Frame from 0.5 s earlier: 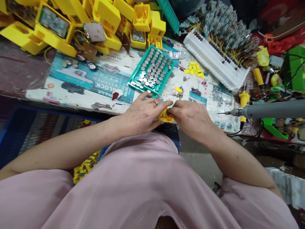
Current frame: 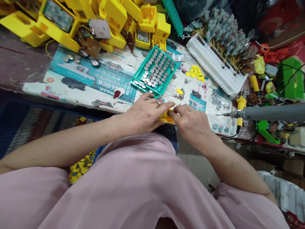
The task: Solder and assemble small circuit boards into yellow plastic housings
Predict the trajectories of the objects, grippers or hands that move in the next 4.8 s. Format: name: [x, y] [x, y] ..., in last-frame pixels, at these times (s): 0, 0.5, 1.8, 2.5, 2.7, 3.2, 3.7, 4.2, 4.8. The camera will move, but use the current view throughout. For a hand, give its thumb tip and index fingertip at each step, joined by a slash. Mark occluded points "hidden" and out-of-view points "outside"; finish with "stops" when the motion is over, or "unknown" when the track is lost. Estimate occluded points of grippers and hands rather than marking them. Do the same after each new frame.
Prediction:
small brown and green circuit board: hidden hidden hidden hidden hidden hidden [150, 109] [160, 102] [183, 114]
left hand: [164, 119]/[173, 103] [164, 119]/[173, 104] [165, 119]/[167, 113] [164, 119]/[166, 112] [165, 119]/[165, 114] [163, 122]/[166, 109] [147, 114]/[144, 105] [152, 105]/[158, 101] [168, 113]/[167, 111]
right hand: [176, 115]/[171, 115] [175, 115]/[173, 116] [173, 118]/[168, 115] [175, 115]/[170, 117] [174, 116]/[169, 116] [173, 116]/[169, 117] [168, 126]/[171, 105] [165, 122]/[171, 100] [184, 118]/[185, 105]

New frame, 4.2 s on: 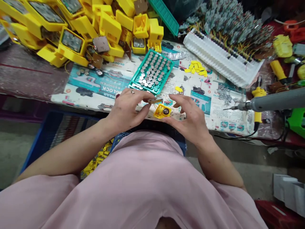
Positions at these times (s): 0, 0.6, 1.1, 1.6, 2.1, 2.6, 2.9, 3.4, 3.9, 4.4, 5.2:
small yellow plastic housing: [163, 112] [167, 112] [167, 112] [166, 113] [167, 112] [167, 113] [166, 113] [167, 113] [167, 115] stops
small brown and green circuit board: [155, 101] [179, 112] [178, 119] [180, 116] [178, 118] [177, 121] [175, 117] [167, 109] [166, 112] [166, 114] [166, 115]
left hand: [147, 105]/[153, 100] [165, 112]/[165, 110] [159, 120]/[169, 116] [157, 119]/[169, 116] [160, 119]/[166, 116] [161, 119]/[167, 115] [159, 120]/[169, 118] [161, 119]/[166, 117] [160, 120]/[161, 116] [161, 119]/[160, 115] [168, 122]/[168, 99]
right hand: [160, 119]/[165, 98] [180, 115]/[181, 102] [180, 122]/[179, 115] [181, 114]/[180, 111] [181, 117]/[179, 111] [178, 119]/[176, 114] [178, 120]/[175, 111] [164, 109]/[167, 105] [163, 110]/[165, 107] [164, 110]/[164, 110] [167, 118]/[163, 111]

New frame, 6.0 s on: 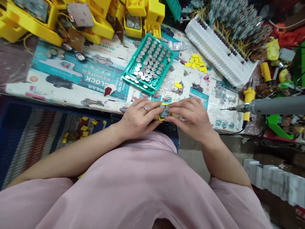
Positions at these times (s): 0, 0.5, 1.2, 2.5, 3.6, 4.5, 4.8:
grey electric screwdriver: [274, 106] [274, 106] [274, 106] outside outside outside outside
left hand: [159, 119]/[165, 110] [159, 120]/[166, 112] [159, 119]/[162, 113] [161, 118]/[163, 114] [162, 111]/[165, 109] [163, 115]/[164, 111] unknown
right hand: [166, 117]/[167, 112] [168, 116]/[168, 112] [168, 116]/[168, 114] [296, 115]/outside [282, 94]/[265, 90] outside outside

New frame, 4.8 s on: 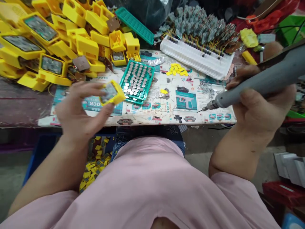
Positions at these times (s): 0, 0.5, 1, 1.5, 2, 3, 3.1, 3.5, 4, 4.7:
small yellow plastic housing: [155, 114] [154, 113] [171, 112] [174, 111] [174, 111] [174, 111] [174, 111] [173, 113] stops
small brown and green circuit board: [155, 114] [153, 114] [171, 113] [174, 111] [174, 111] [174, 111] [174, 111] [173, 113] stops
grey electric screwdriver: [262, 82] [274, 79] outside outside [249, 13] [272, 61] [275, 68] [255, 88] [258, 95] [258, 88]
right hand: [252, 97]/[274, 51] [253, 95]/[241, 70] [275, 75]/[255, 62] [271, 31]/[268, 18] [223, 13]/[220, 18] unknown

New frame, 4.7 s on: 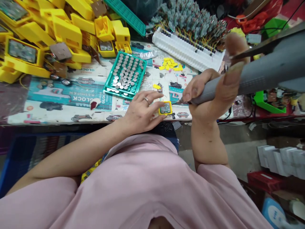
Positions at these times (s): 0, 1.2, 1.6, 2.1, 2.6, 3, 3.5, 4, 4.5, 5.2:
small yellow plastic housing: [165, 109] [165, 109] [167, 109] [150, 90] [137, 102] [132, 110] [130, 110] [117, 97] [122, 97] [127, 101]
small brown and green circuit board: [165, 109] [165, 109] [167, 109] [155, 106] [137, 102] [132, 110] [129, 110] hidden hidden hidden
grey electric screwdriver: [248, 78] [225, 48] [253, 58] [274, 50] [267, 73] [231, 88] stops
left hand: [165, 117]/[167, 103] [162, 113]/[165, 110] [163, 114]/[165, 111] [140, 85]/[153, 91] [138, 115]/[130, 86] [131, 118]/[119, 100] [129, 118]/[115, 97] [106, 99]/[117, 93] [111, 95]/[125, 97] [123, 113]/[120, 89]
right hand: [228, 63]/[231, 40] [172, 75]/[172, 48] [206, 60]/[190, 39] [219, 70]/[239, 54] [170, 121]/[171, 100] [134, 113]/[136, 100] [129, 111]/[131, 103] [143, 103]/[133, 99] [133, 112]/[133, 99] [130, 116]/[131, 92]

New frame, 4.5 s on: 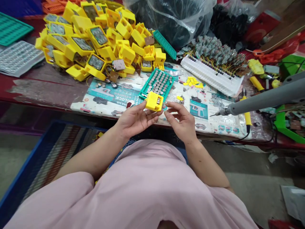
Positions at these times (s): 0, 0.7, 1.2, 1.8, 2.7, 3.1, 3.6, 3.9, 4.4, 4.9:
small yellow plastic housing: [154, 102] [159, 105] [163, 113] [162, 112] [159, 114] [158, 114] [158, 113] [157, 109] [152, 111] [154, 112]
small brown and green circuit board: hidden hidden [162, 113] [161, 113] [159, 114] [158, 114] [158, 113] [157, 109] hidden hidden
left hand: [148, 99]/[157, 102] [157, 114]/[156, 95] [160, 119]/[165, 104] [160, 118]/[160, 101] [161, 111]/[162, 108] [163, 112]/[162, 108] [160, 110]/[161, 106] [155, 106]/[159, 99] [149, 105]/[155, 101] [150, 110]/[156, 94]
right hand: [164, 114]/[165, 104] [160, 117]/[162, 99] [162, 114]/[162, 102] [163, 113]/[162, 104] [164, 109]/[160, 106] [159, 115]/[159, 106] [160, 115]/[160, 105] [161, 116]/[166, 98] [165, 117]/[163, 117] [161, 119]/[161, 112]

